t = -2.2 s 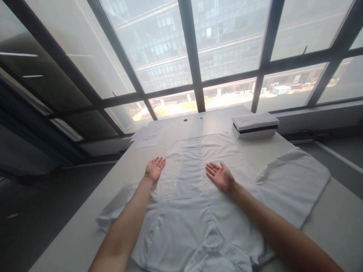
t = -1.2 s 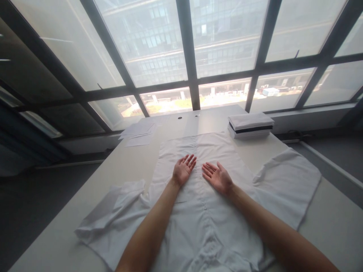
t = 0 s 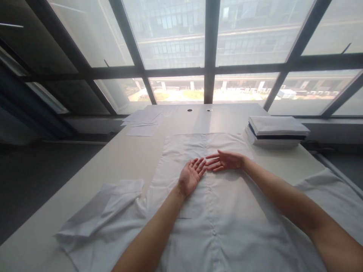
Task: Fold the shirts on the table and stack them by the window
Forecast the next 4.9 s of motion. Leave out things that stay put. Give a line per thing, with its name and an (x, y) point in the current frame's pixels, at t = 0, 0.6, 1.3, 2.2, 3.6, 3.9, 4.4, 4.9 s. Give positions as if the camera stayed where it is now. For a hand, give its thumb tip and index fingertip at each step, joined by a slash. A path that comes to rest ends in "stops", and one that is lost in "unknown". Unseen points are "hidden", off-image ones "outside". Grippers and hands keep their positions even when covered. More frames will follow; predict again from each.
left hand: (192, 161)/(196, 157) (191, 161)/(197, 157) (191, 161)/(197, 158) (192, 160)/(197, 160) (198, 149)/(202, 149) (192, 128)/(192, 125) (189, 142)/(190, 137) (218, 202)/(216, 187)
right hand: (216, 151)/(207, 156) (213, 146)/(206, 150) (226, 149)/(215, 157) (222, 158)/(214, 155) (218, 162)/(209, 160) (218, 161)/(209, 161) (218, 160)/(208, 160) (225, 157)/(213, 158)

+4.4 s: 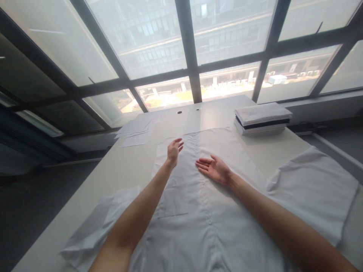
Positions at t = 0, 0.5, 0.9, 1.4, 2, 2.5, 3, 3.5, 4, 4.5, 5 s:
white long-sleeved shirt: (203, 193) (203, 193) (203, 193) (203, 193) (205, 199) (204, 198) (203, 197) (205, 203) (206, 201) (206, 197) (204, 196)
left hand: (179, 143)/(179, 139) (212, 195)/(208, 182) (210, 193)/(208, 179) (208, 192)/(205, 177) (207, 191)/(205, 177) (207, 191)/(205, 176) (206, 190)/(205, 176) (206, 190)/(205, 176) (238, 236)/(229, 189) (189, 187)/(191, 183) (156, 177)/(155, 170)
right hand: (209, 156)/(200, 158) (214, 152)/(203, 155) (266, 168)/(261, 165) (328, 184)/(320, 174) (328, 185)/(325, 181) (298, 193)/(289, 190) (357, 200)/(334, 180) outside (247, 188)/(245, 187) (297, 166)/(289, 163) (254, 177)/(248, 178)

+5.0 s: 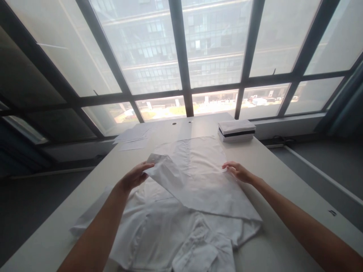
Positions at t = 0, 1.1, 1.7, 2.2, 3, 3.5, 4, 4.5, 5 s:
left hand: (157, 164)/(156, 161) (161, 155)/(158, 151) (159, 158)/(159, 157) (161, 160)/(161, 157) (164, 155)/(164, 151) (162, 153)/(164, 151) (205, 170)/(210, 163) (189, 164)/(189, 157) (189, 165)/(190, 158)
right hand: (226, 166)/(224, 169) (233, 177)/(225, 172) (233, 212)/(229, 190) (235, 211)/(230, 192) (236, 206)/(230, 190) (228, 181)/(226, 170) (228, 181)/(227, 169) (227, 182)/(226, 170) (237, 170)/(234, 161)

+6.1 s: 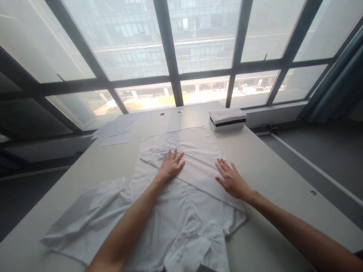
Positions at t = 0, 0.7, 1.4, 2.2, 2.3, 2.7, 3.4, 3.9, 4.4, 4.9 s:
left hand: (184, 163)/(183, 153) (193, 166)/(193, 155) (151, 150)/(149, 150) (152, 150)/(152, 146) (157, 152)/(158, 147) (164, 156)/(160, 149) unknown
right hand: (217, 177)/(214, 164) (206, 172)/(205, 161) (206, 172)/(204, 161) (204, 176)/(202, 164) unknown

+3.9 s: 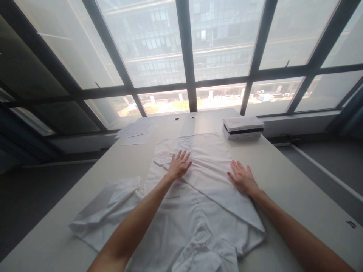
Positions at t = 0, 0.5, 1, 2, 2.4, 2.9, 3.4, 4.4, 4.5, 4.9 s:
left hand: (189, 161)/(188, 153) (196, 167)/(197, 158) unknown
right hand: (229, 173)/(230, 163) (211, 181)/(209, 168) (234, 178)/(234, 166) (236, 209)/(229, 191) (237, 207)/(230, 192) (217, 187)/(211, 177) (209, 187)/(202, 178) stops

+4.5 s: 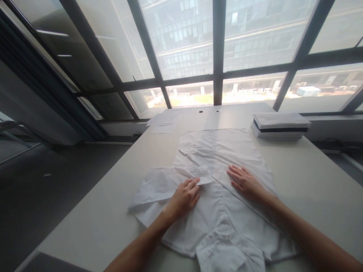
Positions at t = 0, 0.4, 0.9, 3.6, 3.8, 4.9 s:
left hand: (198, 195)/(202, 191) (199, 194)/(202, 188) (199, 196)/(206, 181) (178, 193)/(182, 179) (179, 180)/(181, 171) (190, 205)/(195, 189)
right hand: (233, 182)/(226, 172) (232, 180)/(226, 174) (198, 177)/(200, 183) unknown

